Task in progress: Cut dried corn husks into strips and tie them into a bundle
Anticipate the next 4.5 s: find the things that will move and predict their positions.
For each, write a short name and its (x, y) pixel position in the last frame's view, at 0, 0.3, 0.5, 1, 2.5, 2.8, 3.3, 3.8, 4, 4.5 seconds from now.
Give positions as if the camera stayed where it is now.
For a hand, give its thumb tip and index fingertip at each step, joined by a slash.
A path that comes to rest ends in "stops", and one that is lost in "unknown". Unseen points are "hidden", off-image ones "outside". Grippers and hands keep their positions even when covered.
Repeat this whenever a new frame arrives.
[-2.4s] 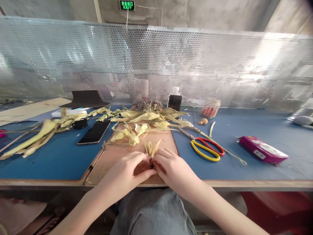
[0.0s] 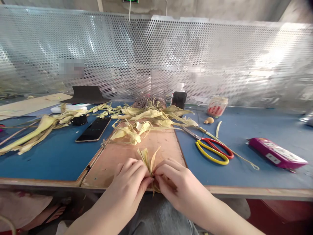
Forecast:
corn husk bundle with black tie: (151, 170) (153, 169) (154, 170) (154, 173) (155, 170) (154, 171) (156, 174) (156, 175) (156, 178) (158, 181)
left hand: (147, 177)/(147, 187) (146, 176)/(148, 184) (147, 176)/(148, 185) (146, 176)/(147, 184) (146, 184)/(148, 196) (146, 186)/(148, 198) (148, 183)/(150, 195) (155, 187)/(152, 203) (154, 192)/(154, 206) (155, 194)/(152, 214)
right hand: (160, 177)/(156, 184) (164, 177)/(158, 179) (162, 183)/(159, 181) (157, 168)/(167, 186) (156, 177)/(152, 170) (155, 176)/(152, 177) (156, 173)/(157, 180) (160, 174)/(160, 184) (163, 176)/(163, 187) (171, 180)/(167, 193)

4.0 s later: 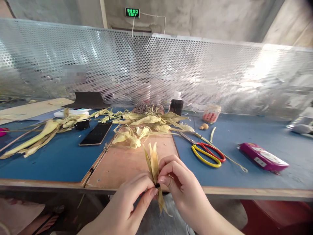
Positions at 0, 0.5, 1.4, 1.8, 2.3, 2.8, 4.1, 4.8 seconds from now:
corn husk bundle with black tie: (156, 177) (158, 180) (161, 182) (160, 185) (165, 184) (164, 173) stops
left hand: (155, 189)/(154, 203) (155, 191)/(152, 209) (153, 195)/(154, 208) (159, 196)/(159, 213) (158, 196)/(159, 211) (159, 182)/(158, 192) (169, 181)/(172, 186) (171, 182)/(165, 183)
right hand: (162, 175)/(162, 184) (169, 178)/(166, 189) (160, 185)/(173, 198) (163, 184)/(171, 208) (167, 190)/(179, 209) (169, 178)/(174, 191) (177, 181)/(171, 188) (169, 177)/(173, 187)

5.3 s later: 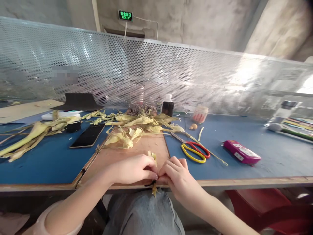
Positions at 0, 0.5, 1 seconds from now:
corn husk bundle with black tie: (154, 171) (154, 178) (154, 186)
left hand: (156, 177)/(156, 180) (157, 183)/(157, 181) (159, 182)/(156, 178)
right hand: (162, 175)/(161, 180) (161, 174)/(159, 177) (188, 147)/(196, 151)

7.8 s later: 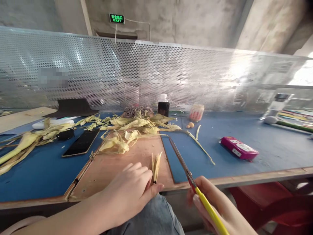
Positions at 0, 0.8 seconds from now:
left hand: (159, 183)/(147, 191) (142, 185)/(138, 194)

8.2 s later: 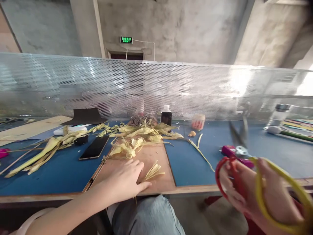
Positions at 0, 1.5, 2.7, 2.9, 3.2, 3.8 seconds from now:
corn husk bundle with black tie: (151, 174) (151, 125) (149, 126) (149, 125) (148, 124) (147, 130)
red and yellow handled scissors: (249, 166) (181, 150) stops
left hand: (150, 182)/(140, 179) (152, 129)/(152, 132) (147, 129)/(149, 129) (148, 128)/(150, 128) (148, 128)/(149, 129) (153, 137)/(153, 129)

